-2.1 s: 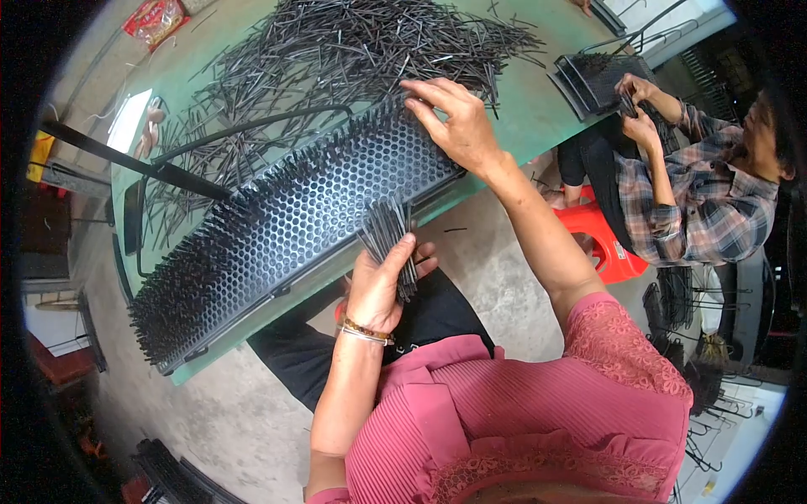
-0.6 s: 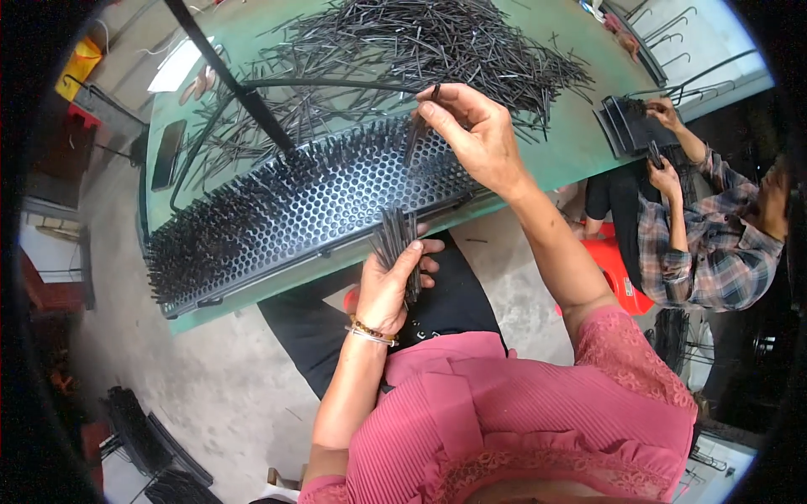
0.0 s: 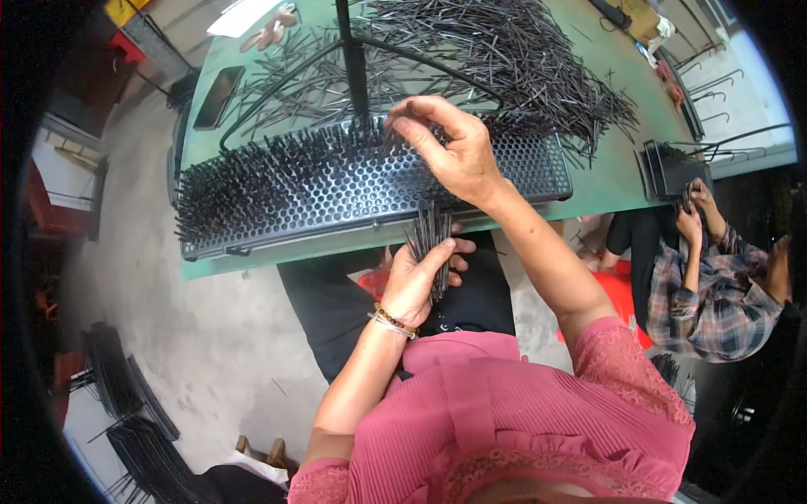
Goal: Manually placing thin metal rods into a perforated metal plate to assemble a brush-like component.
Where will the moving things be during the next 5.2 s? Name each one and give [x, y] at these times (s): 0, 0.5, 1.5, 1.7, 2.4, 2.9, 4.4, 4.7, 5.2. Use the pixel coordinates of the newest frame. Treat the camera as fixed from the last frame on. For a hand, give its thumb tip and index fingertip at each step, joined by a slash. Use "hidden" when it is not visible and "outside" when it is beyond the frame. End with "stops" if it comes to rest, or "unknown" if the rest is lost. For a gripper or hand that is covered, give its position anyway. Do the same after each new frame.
bundle of thin metal rods: [431, 247] [424, 249] [423, 248] [419, 246] [386, 247] [385, 251] [384, 257] [389, 251] [387, 251]
small pinch of thin metal rods: hidden hidden hidden hidden hidden hidden [381, 226] [399, 154] [388, 150]
left hand: [448, 240]/[457, 230] [442, 243]/[450, 230] [441, 242]/[449, 231] [436, 237]/[445, 226] [398, 239]/[415, 226] [397, 241]/[407, 228] [403, 250]/[409, 236] [404, 240]/[413, 224] [399, 241]/[409, 228]
right hand: [403, 127]/[398, 111] [404, 120]/[403, 103] [404, 144]/[401, 113] [407, 134]/[407, 102] [395, 217]/[401, 212] [386, 137]/[388, 121] [387, 212]/[386, 208] [411, 130]/[404, 123] [395, 142]/[394, 130]

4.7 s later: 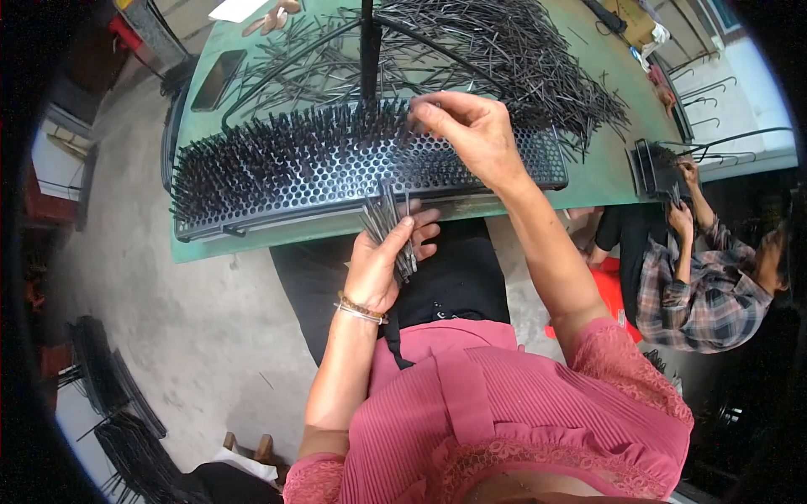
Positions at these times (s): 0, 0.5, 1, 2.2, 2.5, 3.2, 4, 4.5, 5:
bundle of thin metal rods: [392, 232] [390, 232] [382, 234] [363, 243] [368, 245] stops
small pinch of thin metal rods: [409, 134] [397, 130] [385, 136] hidden hidden hidden hidden hidden hidden
small pinch of thin metal rods: hidden hidden hidden [381, 179] [393, 156] [373, 134] stops
left hand: [409, 220]/[416, 206] [404, 221]/[412, 210] [399, 221]/[406, 206] [380, 233]/[389, 213] [385, 229]/[392, 220] [392, 233]/[397, 223] stops
right hand: [422, 110]/[415, 105] [405, 123]/[404, 112] [395, 139]/[392, 120] [381, 136]/[379, 138] [398, 118]/[393, 117] [390, 126]/[384, 117] [378, 129]/[374, 116] [386, 126]/[381, 116] [380, 134]/[378, 120]

